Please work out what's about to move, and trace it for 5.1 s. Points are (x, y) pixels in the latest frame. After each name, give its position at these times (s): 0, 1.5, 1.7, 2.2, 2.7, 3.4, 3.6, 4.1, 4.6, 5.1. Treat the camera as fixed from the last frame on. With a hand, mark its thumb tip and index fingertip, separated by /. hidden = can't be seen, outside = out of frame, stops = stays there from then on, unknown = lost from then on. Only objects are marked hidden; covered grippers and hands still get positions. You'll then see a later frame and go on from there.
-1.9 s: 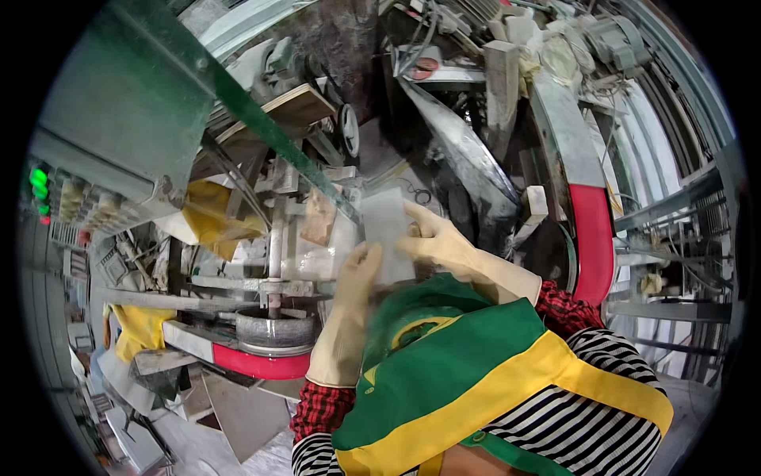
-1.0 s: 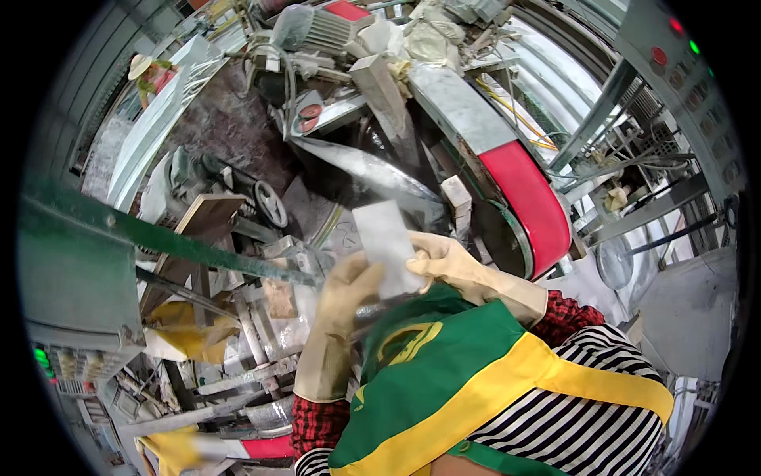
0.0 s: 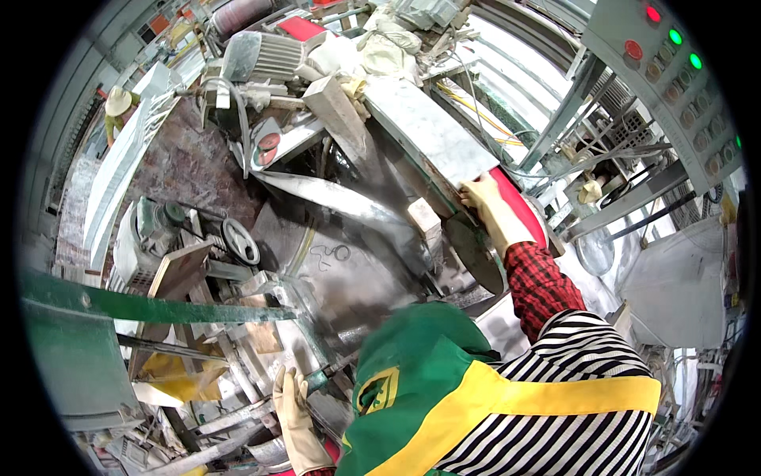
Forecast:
small white marble tile: hidden outside (281, 475) (282, 367) (351, 326) (422, 250) (473, 190) (477, 173) (479, 174) hidden
left hand: (287, 374)/(284, 366) (269, 463)/outside (289, 465)/outside (309, 382)/(288, 368) (349, 338)/(329, 315) (396, 312)/(372, 277) (347, 335)/(330, 314) (249, 443)/(238, 445) (262, 452)/(255, 461) (265, 454)/(259, 463)
right hand: (468, 182)/(475, 179) (399, 292)/(388, 286) (388, 313)/(377, 306) (307, 375)/(296, 353) (354, 296)/(350, 277) (436, 261)/(426, 244) (468, 203)/(470, 193) (473, 184)/(481, 179) (435, 210)/(436, 191) (181, 314)/(154, 271)

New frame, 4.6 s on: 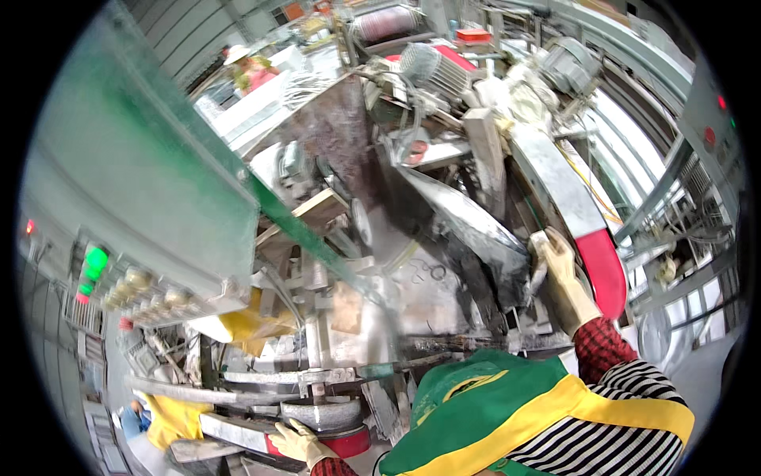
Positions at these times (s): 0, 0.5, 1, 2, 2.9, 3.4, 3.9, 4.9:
left hand: (291, 419)/(276, 425) (298, 421)/(285, 427) (303, 419)/(288, 425) (281, 424)/(256, 431) (289, 429)/(268, 434) (289, 432)/(269, 436) (292, 431)/(274, 436) (300, 433)/(282, 438)
right hand: (544, 246)/(548, 230) (323, 244)/(315, 196) (282, 194)/(273, 173) (283, 203)/(276, 178) (319, 217)/(330, 208) (322, 223)/(326, 217) (333, 209)/(336, 196) (332, 216)/(331, 200)

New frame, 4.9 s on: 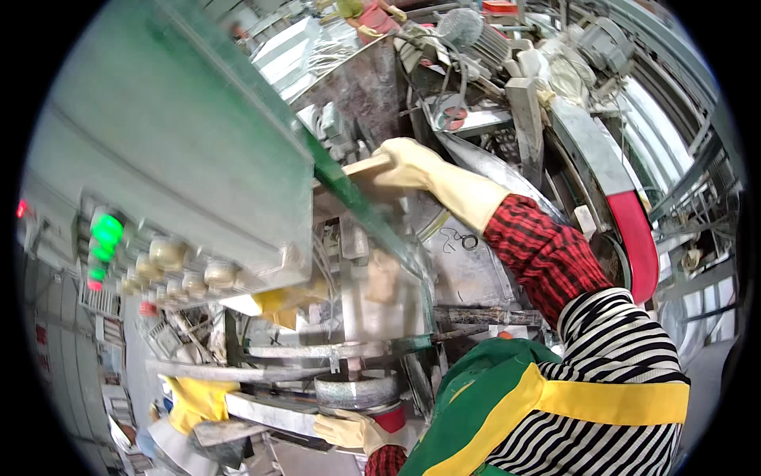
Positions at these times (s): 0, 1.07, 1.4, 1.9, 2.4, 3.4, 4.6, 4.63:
small white marble tile: (309, 425) (309, 425) (314, 421) (330, 433) (465, 306) (617, 196) (617, 187) (617, 187)
left hand: (336, 412)/(317, 418) (344, 414)/(323, 421) (327, 412)/(302, 430) (352, 425)/(321, 426) (478, 337)/(451, 297) (339, 403)/(319, 404) (318, 418)/(300, 422) (316, 418)/(298, 423)
right hand: (380, 180)/(378, 164) (371, 189)/(357, 169) (376, 187)/(365, 149) (480, 292)/(477, 279) (464, 324)/(458, 295) (615, 194)/(614, 199) (598, 209)/(599, 202) (590, 214)/(590, 206)

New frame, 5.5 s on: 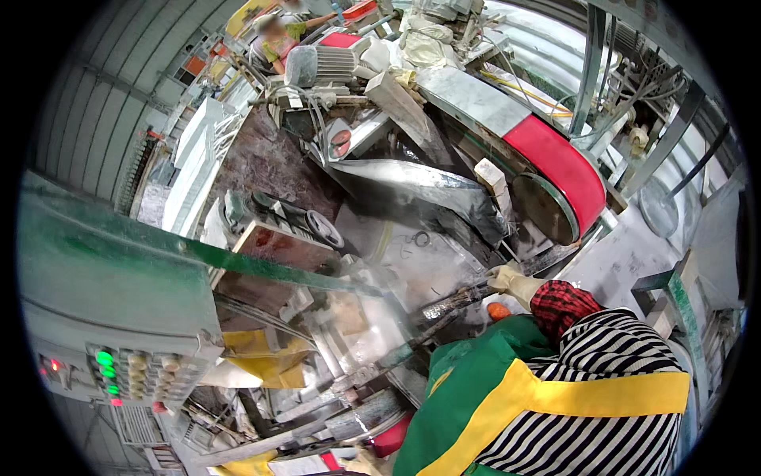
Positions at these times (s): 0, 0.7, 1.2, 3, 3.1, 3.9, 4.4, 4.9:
small white marble tile: (346, 455) (426, 247) (528, 141) (524, 125) (526, 122) hidden hidden hidden
small white marble tile: hidden hidden hidden (333, 460) (333, 460) (333, 460) (334, 456) (349, 432)
left hand: (357, 441)/(335, 451) (457, 309)/(425, 276) (382, 379)/(369, 372) (358, 437)/(343, 441) (359, 437)/(344, 442) (335, 442)/(323, 455) (345, 442)/(333, 453) (360, 425)/(336, 429)
right hand: (484, 282)/(482, 279) (433, 270)/(423, 242) (529, 142)/(538, 132) (534, 130)/(531, 123) (526, 132)/(528, 121) (513, 282)/(506, 282) (482, 303)/(473, 299) (484, 300)/(481, 296)

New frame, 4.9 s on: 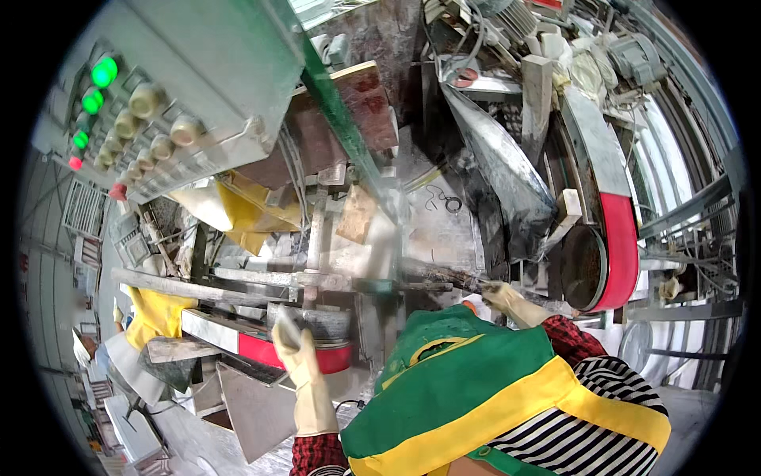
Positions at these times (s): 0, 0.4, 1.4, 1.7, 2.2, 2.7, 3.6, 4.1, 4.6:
small white marble tile: (287, 330) (442, 227) (612, 207) (614, 200) (615, 199) hidden hidden hidden hidden
small white marble tile: hidden hidden hidden hidden (241, 341) (241, 341) (265, 348) (380, 267) (584, 208)
left hand: (306, 331)/(278, 321) (457, 272)/(453, 231) (297, 335)/(269, 334) (307, 337)/(277, 333) (299, 341)/(271, 337) (260, 328)/(236, 340) (289, 347)/(266, 349) (386, 291)/(360, 269) (304, 308)/(280, 297)
right hand: (481, 295)/(478, 289) (444, 248)/(443, 227) (598, 223)/(604, 218) (607, 204)/(609, 202) (623, 208)/(621, 205) (560, 237)/(559, 228) (496, 280)/(494, 274) (416, 267)/(407, 255) (578, 214)/(593, 200)

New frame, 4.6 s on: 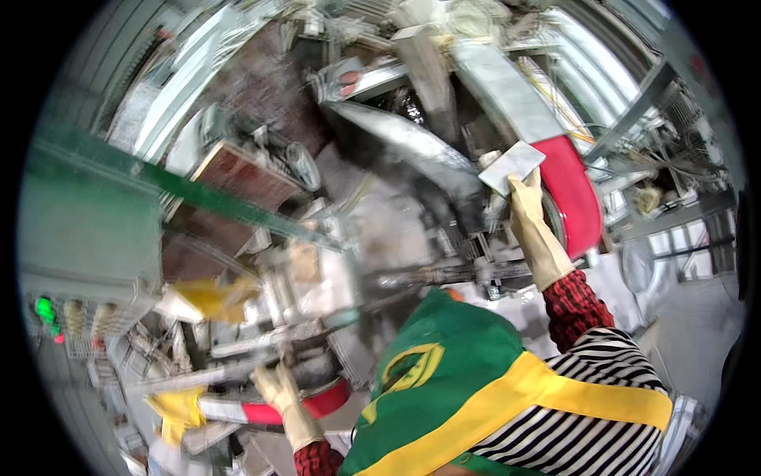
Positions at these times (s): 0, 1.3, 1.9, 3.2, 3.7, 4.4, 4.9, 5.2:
small white marble tile: (511, 168) (555, 148) hidden hidden hidden hidden hidden hidden
small white marble tile: hidden (240, 411) (240, 411) (253, 411) (287, 353) (549, 159) stops
left hand: (285, 364)/(263, 361) (255, 400)/(241, 417) (255, 394)/(245, 409) (266, 396)/(255, 402) (307, 356)/(280, 346) (342, 319)/(324, 300) (327, 331)/(315, 319) (286, 355)/(278, 350)
right hand: (506, 178)/(520, 154) (516, 185)/(518, 173) (457, 269)/(454, 262) (465, 290)/(464, 279) (396, 294)/(390, 282) (536, 166)/(557, 165) (554, 165)/(561, 161) (553, 162)/(555, 155)

